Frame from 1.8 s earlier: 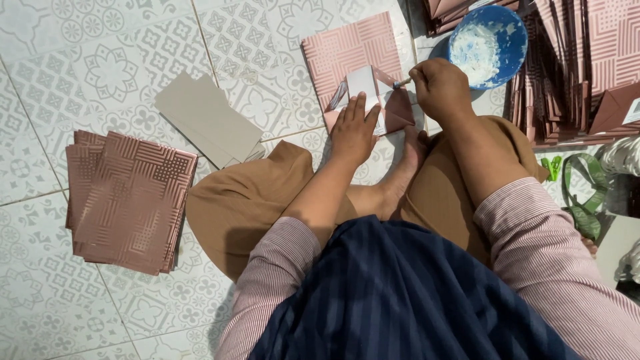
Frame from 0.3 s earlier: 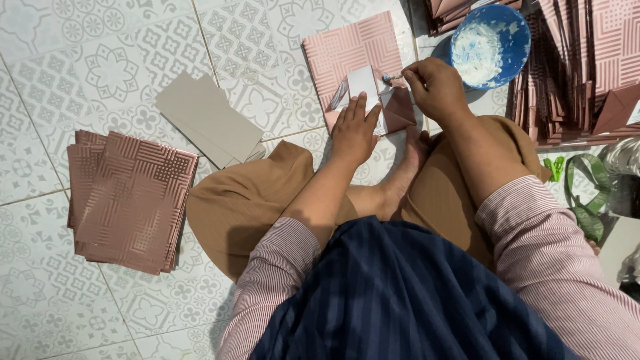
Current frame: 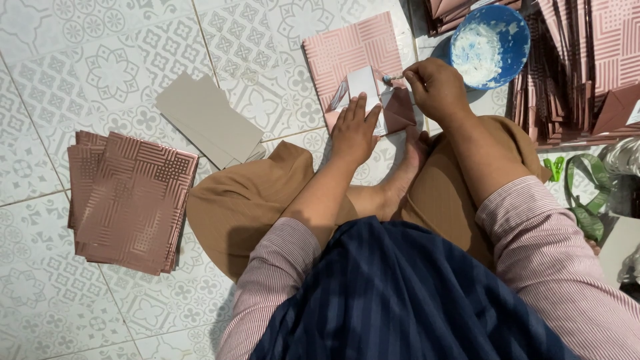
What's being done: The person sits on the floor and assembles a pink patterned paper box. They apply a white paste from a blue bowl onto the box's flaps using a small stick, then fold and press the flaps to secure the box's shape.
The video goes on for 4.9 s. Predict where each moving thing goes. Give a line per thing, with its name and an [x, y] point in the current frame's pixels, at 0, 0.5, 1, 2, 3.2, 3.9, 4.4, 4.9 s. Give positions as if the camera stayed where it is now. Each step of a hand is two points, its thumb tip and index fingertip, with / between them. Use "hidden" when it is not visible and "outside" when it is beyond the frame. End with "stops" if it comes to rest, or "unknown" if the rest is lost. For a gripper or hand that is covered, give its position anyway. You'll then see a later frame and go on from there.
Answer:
pink patterned paper box: [359, 74] [359, 75] [358, 75] [357, 75] [362, 72] [361, 76] [363, 79] [324, 61]
small paste stick: [396, 77] [400, 79] [399, 82] [387, 79] [520, 63] [486, 63] [504, 55] [396, 101]
left hand: [375, 137]/[379, 106] [375, 137]/[378, 106] [374, 136]/[378, 106] [374, 137]/[377, 107] [366, 145]/[377, 120] [367, 168]/[378, 143] [368, 168]/[373, 138] [373, 150]/[360, 113]
right hand: [408, 73]/[408, 77] [413, 70]/[413, 77] [409, 75]/[409, 80] [395, 77]/[395, 78] [542, 62]/[532, 66] [499, 55]/[492, 57] [531, 53]/[522, 55] [409, 90]/[406, 93]

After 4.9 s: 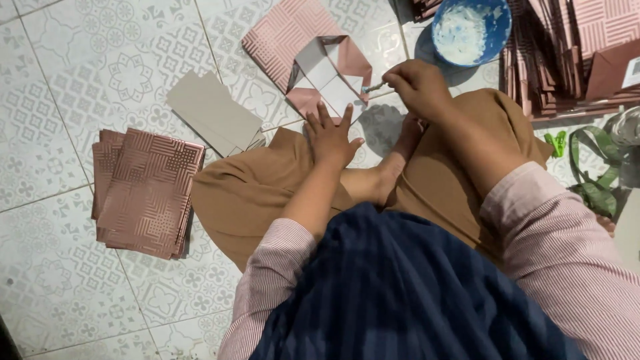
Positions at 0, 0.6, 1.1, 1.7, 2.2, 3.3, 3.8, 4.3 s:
small paste stick: [377, 87] [369, 77] [372, 95] [373, 94] [363, 84] [374, 80] [373, 85] [376, 75]
right hand: [388, 75]/[386, 79] [378, 67]/[381, 75] [377, 86]/[381, 92] [377, 87]/[385, 92] [372, 79]/[373, 80] [379, 76]/[383, 79] [379, 76]/[384, 83] [384, 69]/[386, 76]

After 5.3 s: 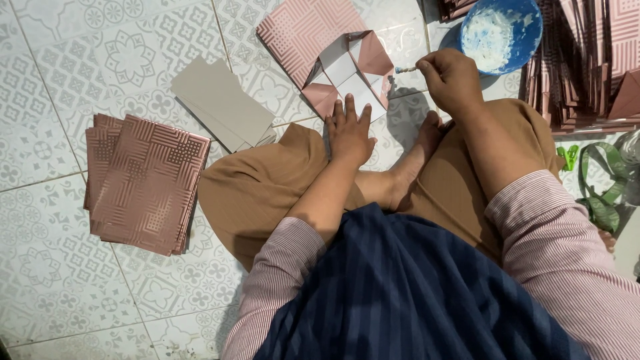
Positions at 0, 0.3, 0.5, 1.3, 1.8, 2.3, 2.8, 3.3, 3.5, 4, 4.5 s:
small paste stick: [408, 70] [408, 71] [410, 72] [396, 81] [384, 91] [498, 42] [494, 43] [493, 35] [479, 47] [392, 86] [388, 86]
right hand: [421, 62]/[422, 68] [421, 63]/[421, 68] [422, 64]/[421, 69] [407, 71]/[407, 74] [395, 87]/[395, 86] [524, 34]/[517, 47] [506, 37]/[498, 50] [514, 25]/[507, 39] [496, 40]/[489, 48] [401, 82]/[405, 87] [398, 81]/[398, 82]

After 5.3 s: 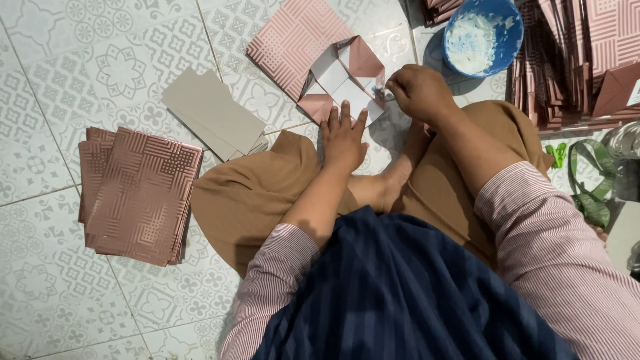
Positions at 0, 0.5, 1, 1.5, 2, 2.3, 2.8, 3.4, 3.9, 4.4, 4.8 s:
right hand: [390, 83]/[393, 87] [392, 81]/[395, 84] [394, 78]/[396, 82] [395, 77]/[398, 82] [395, 77]/[398, 82] [396, 77]/[398, 82] stops

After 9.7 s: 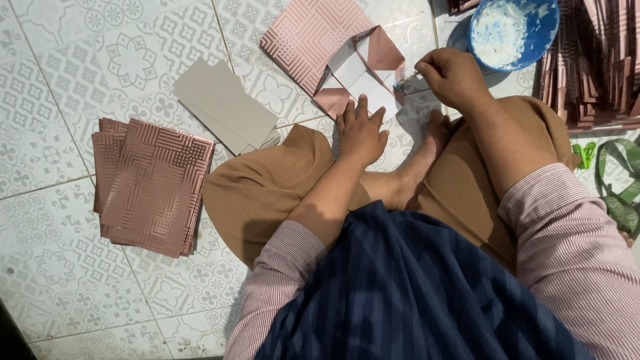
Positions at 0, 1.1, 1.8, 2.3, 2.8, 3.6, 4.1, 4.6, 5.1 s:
pink patterned paper box: [333, 50] [331, 50] [332, 50] [331, 51] [324, 45] [310, 59] stops
small paste stick: [408, 79] [408, 86] [410, 91] [514, 30] [502, 33] [386, 90] [389, 101] [390, 88] [396, 83]
left hand: [385, 131]/[383, 110] [384, 132]/[381, 108] [383, 133]/[380, 103] [363, 118]/[367, 94] [342, 102]/[346, 95] [376, 127]/[378, 106] [372, 130]/[376, 114] stops
right hand: [420, 64]/[422, 72] [417, 71]/[419, 79] [418, 76]/[420, 82] [538, 23]/[526, 37] [513, 26]/[507, 34] [395, 89]/[395, 89] [397, 102]/[402, 103] [399, 89]/[400, 89] [407, 79]/[405, 78]

